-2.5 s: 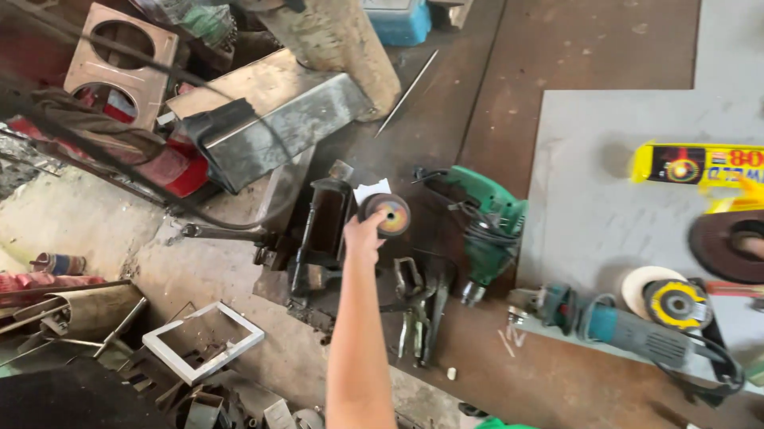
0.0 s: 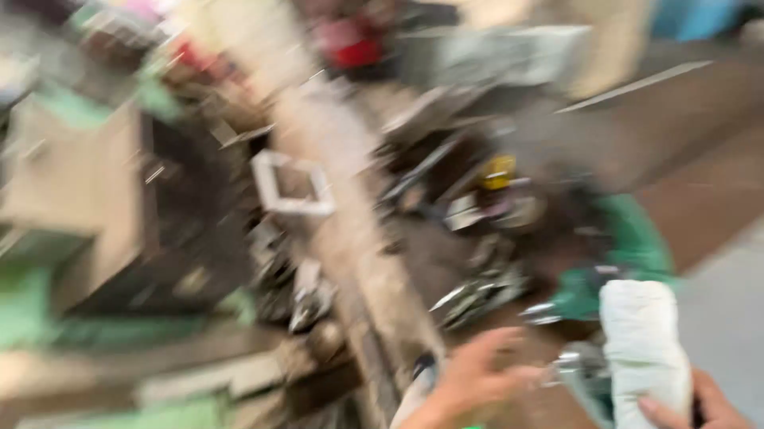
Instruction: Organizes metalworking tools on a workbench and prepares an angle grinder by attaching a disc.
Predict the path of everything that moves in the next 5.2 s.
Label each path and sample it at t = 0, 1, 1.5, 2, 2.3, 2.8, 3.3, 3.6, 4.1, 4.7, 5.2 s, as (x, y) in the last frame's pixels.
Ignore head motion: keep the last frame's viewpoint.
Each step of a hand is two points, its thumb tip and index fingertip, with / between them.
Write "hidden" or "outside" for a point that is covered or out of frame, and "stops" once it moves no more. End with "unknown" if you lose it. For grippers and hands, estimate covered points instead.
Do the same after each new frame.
green electric drill: (621, 262) (621, 262) (621, 262) (621, 262) (621, 262) (612, 268) (624, 235) (542, 181) (473, 169) (461, 165) (461, 165)
teal angle grinder: outside outside outside outside outside outside outside outside outside outside (574, 423)
white plastic-wrapped bundle: (645, 352) (195, 293) (108, 253) hidden hidden hidden hidden hidden hidden hidden hidden
left hand: (517, 377)/(513, 340) (162, 304)/(160, 293) (106, 278)/(96, 268) (314, 292)/(324, 268) (454, 394)/(464, 371) (600, 322)/(586, 251) (583, 276)/(589, 209) (500, 218)/(515, 156) (416, 172)/(456, 137) (413, 176)/(441, 134) (520, 240)/(531, 218)
right hand: (657, 415)/(652, 371) (240, 309)/(203, 278) (425, 351)/(432, 334) outside outside outside/(666, 411) outside/(675, 427) outside/(684, 419) outside (590, 428)/outside (552, 421)/(571, 419)

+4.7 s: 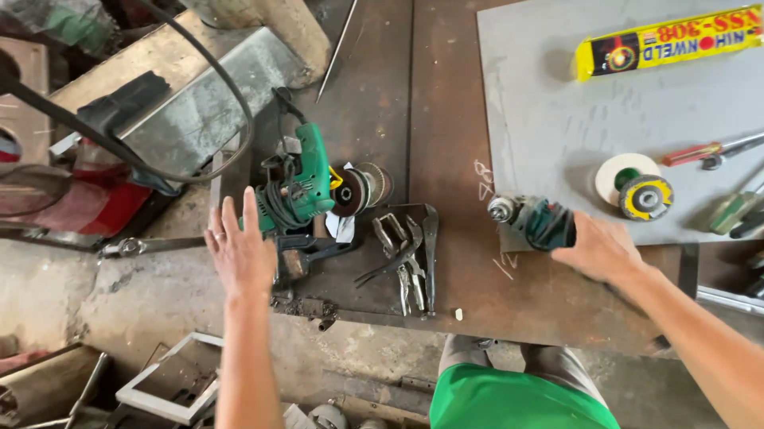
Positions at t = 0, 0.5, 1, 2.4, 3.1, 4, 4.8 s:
teal angle grinder: (571, 236) (551, 261) (548, 262) (512, 284) stops
gray cutting disc: hidden hidden hidden (447, 211) (449, 210) (483, 224) (483, 224)
small metal lock nut: (498, 211) (493, 218) (498, 214) (480, 223) (485, 220) (517, 196) (487, 225)
left hand: (265, 245)/(246, 192) (390, 199)/(379, 178) (372, 173)/(363, 172) (432, 221)/(436, 223) (433, 220)/(439, 219) (468, 223)/(466, 231) (471, 229)/(470, 238)
right hand: (560, 253)/(580, 233) (542, 277)/(547, 262) (545, 274)/(552, 252) (484, 248)/(511, 226) (485, 232)/(500, 218) (504, 209)/(517, 192) (486, 234)/(493, 218)

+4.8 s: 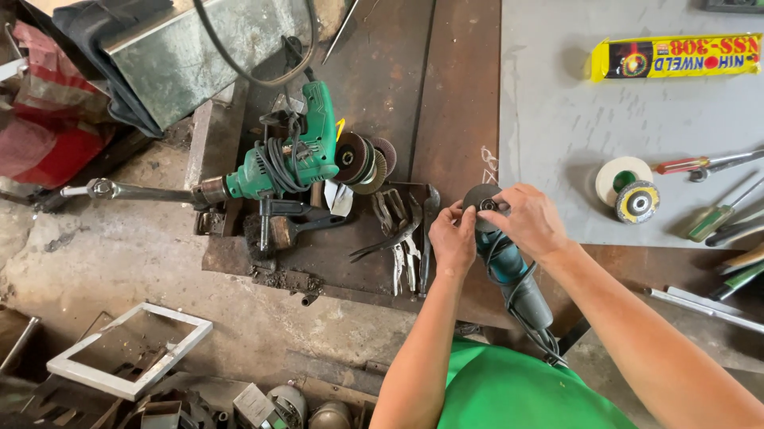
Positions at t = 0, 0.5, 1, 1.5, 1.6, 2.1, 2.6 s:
yellow-labeled flap disc: (637, 203) (637, 203) (637, 203) (637, 203) (637, 203) (655, 189) (589, 183)
left hand: (472, 208)/(468, 218) (471, 209)/(467, 219) (467, 210)/(461, 219) (516, 265)/(478, 247) (522, 264)/(479, 246) (505, 273)/(476, 263) (492, 261)/(457, 252)
right hand: (487, 215)/(496, 200) (511, 202)/(519, 169) (482, 218)/(480, 200) (543, 290)/(554, 270) (585, 271)/(591, 262) (671, 196)/(662, 199) (611, 186)/(609, 183)

